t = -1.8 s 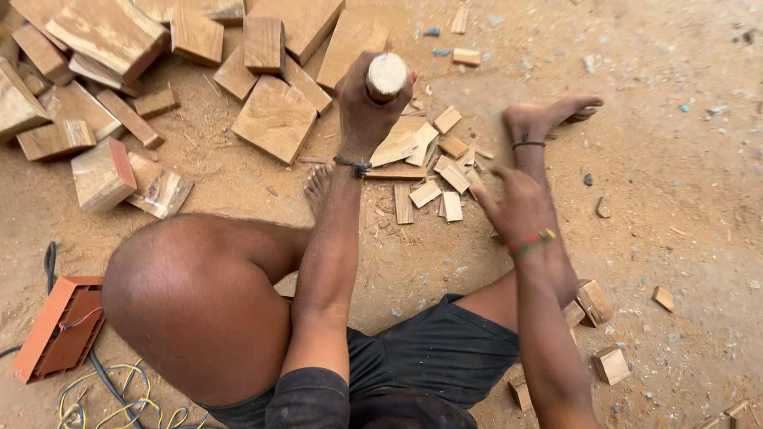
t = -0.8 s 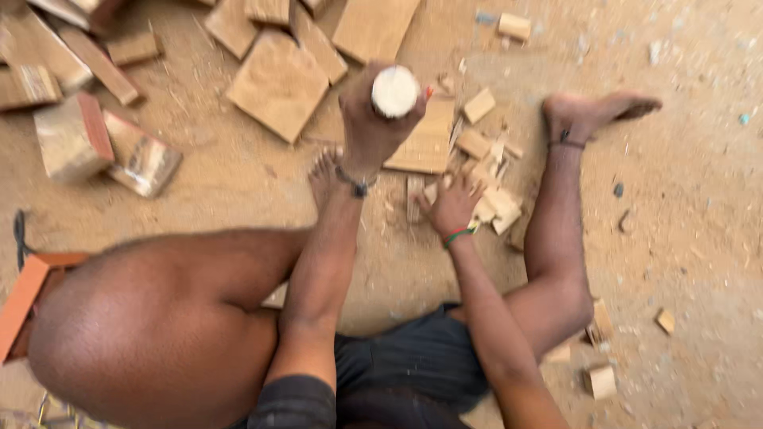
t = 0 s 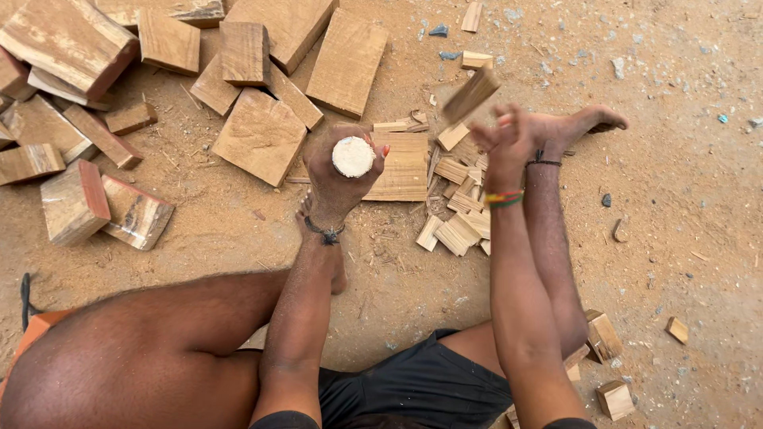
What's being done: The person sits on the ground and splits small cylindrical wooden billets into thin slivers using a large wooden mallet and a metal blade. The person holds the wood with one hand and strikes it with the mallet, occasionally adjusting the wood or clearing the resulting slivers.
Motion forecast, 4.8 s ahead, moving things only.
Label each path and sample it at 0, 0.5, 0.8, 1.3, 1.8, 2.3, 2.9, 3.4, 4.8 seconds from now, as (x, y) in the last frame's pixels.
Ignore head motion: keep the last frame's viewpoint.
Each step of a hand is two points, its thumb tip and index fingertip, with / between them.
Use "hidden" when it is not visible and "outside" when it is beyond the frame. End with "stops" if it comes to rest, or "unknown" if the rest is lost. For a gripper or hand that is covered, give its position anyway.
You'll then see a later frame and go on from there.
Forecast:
chisel with round wooden handle: (353, 157) (360, 160) (368, 162) (386, 171) (393, 174) (387, 172) (403, 171) (408, 184) (411, 172)
small wooden block: (470, 95) (439, 125) (427, 138) (421, 178) (399, 198) hidden hidden hidden hidden
left hand: (387, 151)/(367, 144) (389, 149)/(369, 140) (396, 155)/(377, 143) (414, 166)/(393, 151) (418, 167)/(398, 154) (412, 165)/(392, 154) (425, 175)/(407, 156) (428, 179)/(410, 163) (438, 174)/(417, 154)
right hand: (506, 122)/(506, 110) (403, 143)/(407, 131) (431, 142)/(434, 139) (421, 186)/(419, 174) (395, 206)/(393, 201) (381, 209)/(389, 203) (375, 208)/(380, 203) (379, 212)/(386, 205) (410, 203)/(413, 209)

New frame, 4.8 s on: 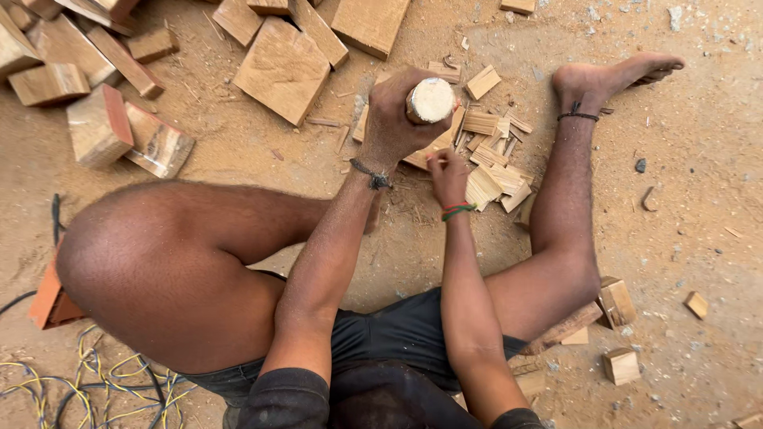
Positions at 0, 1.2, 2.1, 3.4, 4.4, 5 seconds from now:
chisel with round wooden handle: (429, 101) (461, 84) (477, 103) (487, 98) (476, 93) (465, 108)
large wooden mallet: (565, 328) (585, 341) (739, 372) (645, 130) (686, 185) (541, 92)
left hand: (457, 105)/(437, 81) (476, 112)/(472, 75) (486, 128)/(484, 85) (489, 128)/(489, 100) (481, 126)/(480, 94) (471, 137)/(474, 97)
right hand: (429, 153)/(431, 160) (556, 345)/(589, 356) (711, 371)/(685, 360) (588, 183)/(635, 165) (646, 169)/(695, 161) (541, 175)/(590, 141)

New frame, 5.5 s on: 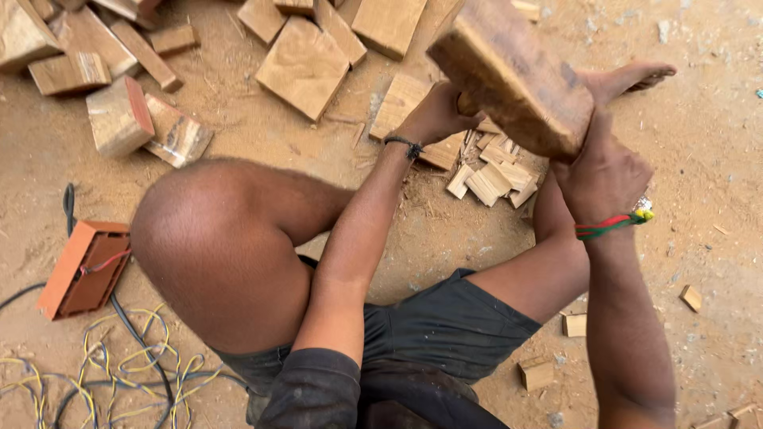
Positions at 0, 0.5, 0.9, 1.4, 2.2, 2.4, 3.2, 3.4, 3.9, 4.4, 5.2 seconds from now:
chisel with round wooden handle: (466, 105) (472, 107) (461, 116) (459, 122) (457, 131) (439, 104) (462, 119) (470, 127) (466, 131) (454, 132) hidden
large wooden mallet: (519, 86) (684, 89) (508, 97) (497, 92) (517, 120) (562, 132) (702, 125) (686, 132) (614, 126) (534, 121) (505, 137)
left hand: (481, 124)/(476, 98) (480, 130)/(478, 94) (474, 136)/(470, 108) (472, 135)/(472, 110) (467, 158)/(465, 130) (462, 127)/(456, 110) (473, 140)/(474, 112) (475, 148)/(478, 119) (473, 151)/(475, 126) (463, 149)/(465, 126) (461, 147)/(457, 131)
right hand: (553, 160)/(593, 112) (615, 139)/(650, 111) (528, 170)/(565, 130) (536, 162)/(582, 115) (520, 196)/(552, 167) (525, 198)/(564, 178) (583, 170)/(633, 164) (575, 177)/(614, 170) (567, 190)/(619, 182) (524, 198)/(577, 167) (513, 206)/(553, 169)

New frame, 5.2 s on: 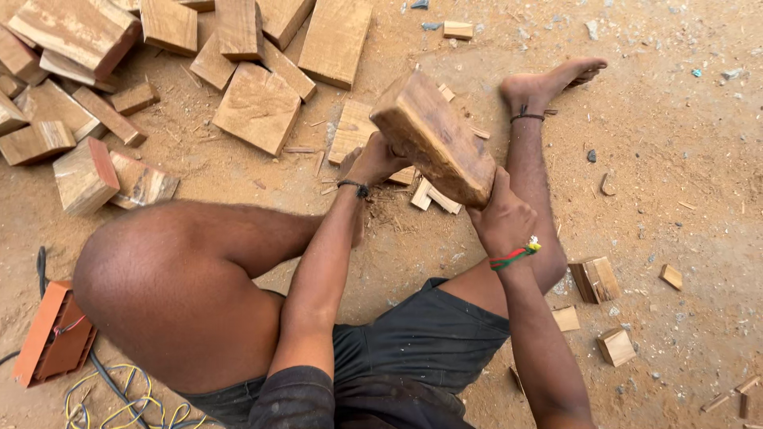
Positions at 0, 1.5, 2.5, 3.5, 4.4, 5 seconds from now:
chisel with round wooden handle: hidden (398, 127) (322, 91) (375, 109) (411, 121) (413, 83)
large wooden mallet: (438, 143) (467, 107) (492, 136) (492, 136) (474, 133) (470, 137)
left hand: (415, 158)/(410, 143) (413, 146)/(407, 122) (357, 84)/(343, 80) (397, 112)/(379, 98) (424, 134)/(416, 113) (429, 119)/(426, 93)
right hand: (467, 206)/(496, 166) (471, 182)/(508, 161) (378, 158)/(373, 126) (379, 162)/(380, 163) (452, 184)/(489, 171) (458, 187)/(471, 179)

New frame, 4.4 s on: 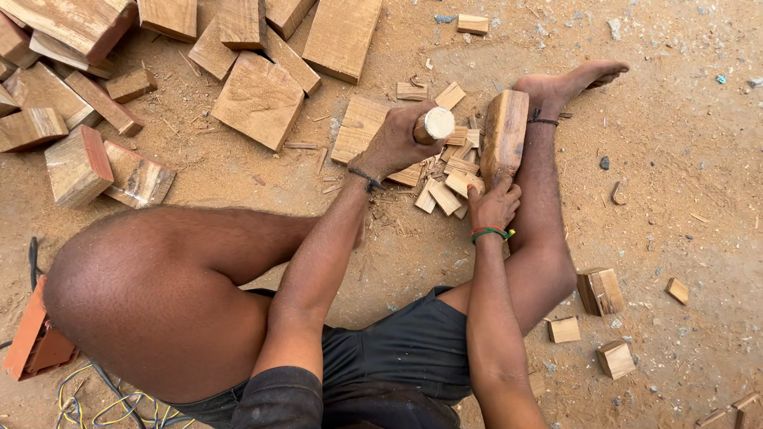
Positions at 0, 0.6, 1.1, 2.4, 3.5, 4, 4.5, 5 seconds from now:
chisel with round wooden handle: (434, 126) (437, 85) (465, 160) (416, 123) (456, 118) (436, 143) (432, 128) (422, 128)
large wooden mallet: (503, 145) (499, 150) (617, 230) (625, 186) (620, 255) (605, 237) (453, 181) (442, 187)
left hand: (447, 141)/(440, 118) (453, 124)/(451, 95) (457, 179)/(463, 152) (434, 149)/(433, 125) (459, 148)/(462, 123) (446, 163)/(445, 138) (449, 155)/(445, 136) (436, 152)/(432, 135)
right hand: (470, 188)/(508, 177) (475, 192)/(489, 184) (542, 209)/(569, 201) (546, 234)/(560, 232) (567, 228)/(583, 236) (541, 226)/(559, 236) (510, 226)/(537, 225) (504, 229)/(535, 224)

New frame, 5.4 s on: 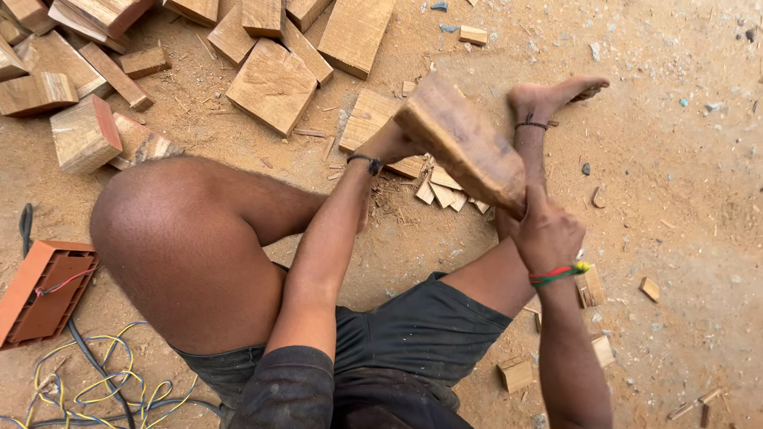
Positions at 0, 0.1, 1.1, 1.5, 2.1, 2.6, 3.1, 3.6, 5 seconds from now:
chisel with round wooden handle: (436, 115) (437, 114) (443, 106) (444, 109) (443, 115) (439, 110) (426, 128) (406, 84) (409, 106)
large wooden mallet: (465, 145) (463, 153) (599, 209) (603, 200) (655, 105) (557, 85) (482, 108) (446, 230) (447, 235)
left hand: (438, 145)/(442, 122) (437, 143)/(440, 119) (459, 128)/(455, 105) (455, 132)/(453, 109) (451, 139)/(453, 112) (449, 132)/(451, 106) (434, 152)/(428, 139) (431, 99)/(422, 86) (423, 114)/(415, 95)
right hand: (509, 213)/(530, 200) (499, 223)/(523, 206) (528, 251)/(535, 256) (527, 246)/(538, 248) (568, 187)/(585, 186) (535, 169)/(560, 160) (510, 191)/(540, 179) (464, 280)/(482, 267) (408, 140)/(412, 154)

